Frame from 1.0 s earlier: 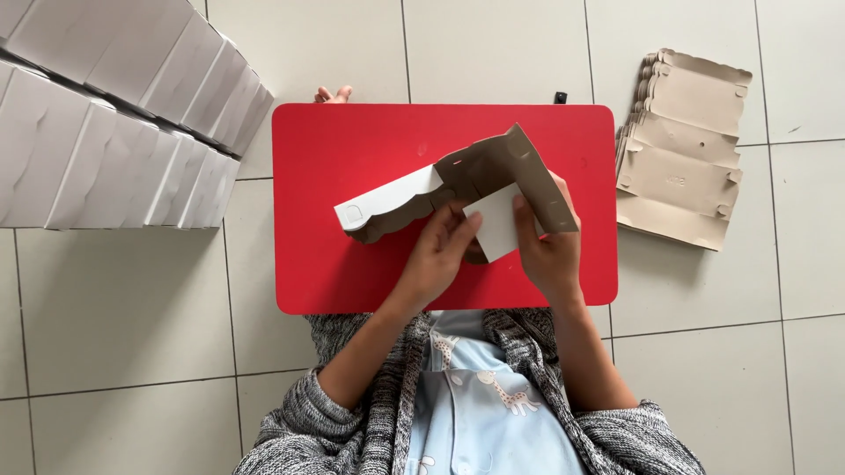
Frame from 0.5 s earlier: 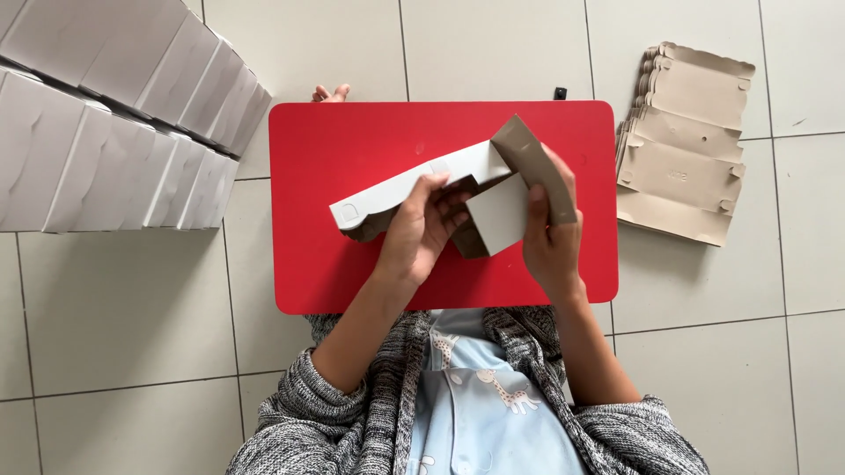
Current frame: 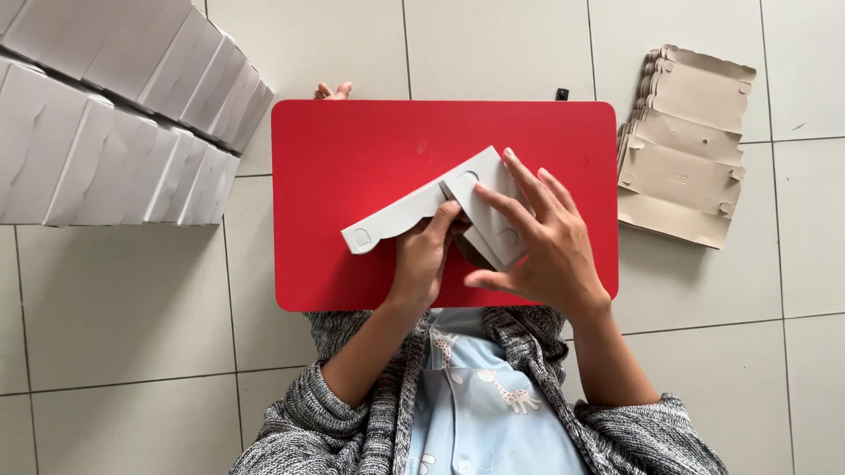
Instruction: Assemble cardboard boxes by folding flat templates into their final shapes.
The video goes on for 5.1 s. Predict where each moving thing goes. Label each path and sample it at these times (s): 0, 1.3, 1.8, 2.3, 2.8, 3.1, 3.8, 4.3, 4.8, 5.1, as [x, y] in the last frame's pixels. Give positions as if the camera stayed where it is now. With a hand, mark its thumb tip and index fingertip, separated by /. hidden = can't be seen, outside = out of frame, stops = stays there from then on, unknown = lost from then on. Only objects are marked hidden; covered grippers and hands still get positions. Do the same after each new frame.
white cardboard box: [462, 205] [463, 211] [460, 205] [462, 212] [459, 207] [461, 199] [457, 189] [460, 170] [478, 252] [498, 257]
left hand: [463, 205]/[464, 205] [464, 221]/[480, 213] [486, 251]/[475, 215] [486, 234]/[486, 218] [485, 219]/[483, 213] [483, 213]/[483, 206] [480, 218]/[472, 206] [472, 227]/[462, 183] [392, 234]/[430, 201] [475, 255]/[446, 179]
right hand: [456, 283]/[476, 185] [475, 206]/[473, 193] [478, 213]/[468, 184] [475, 223]/[480, 171] [507, 224]/[512, 217] [510, 214]/[515, 220] [494, 217]/[504, 223] [500, 221]/[500, 196] [543, 176]/[540, 175] [502, 188]/[510, 184]

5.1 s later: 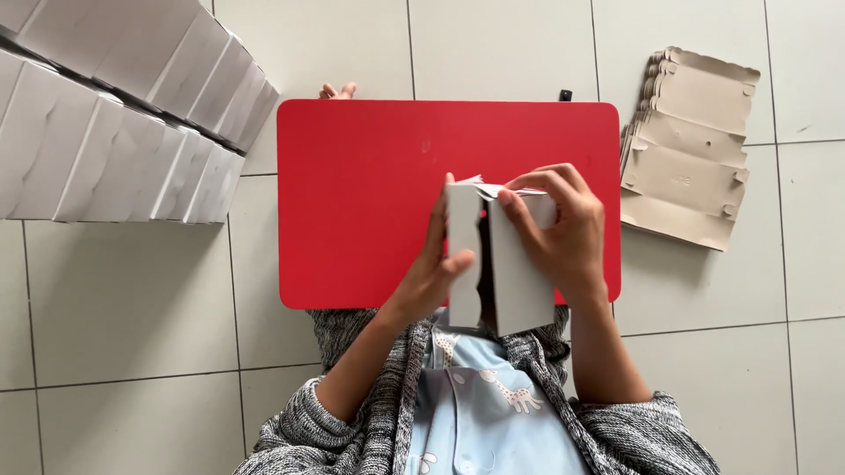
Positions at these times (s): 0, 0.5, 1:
white cardboard box: [499, 257] [465, 220] [463, 217]
left hand: [477, 255]/[449, 180] [439, 209]/[449, 177] [465, 224]/[411, 150]
right hand: [504, 189]/[512, 185] [483, 297]/[467, 244] [475, 311]/[488, 203]

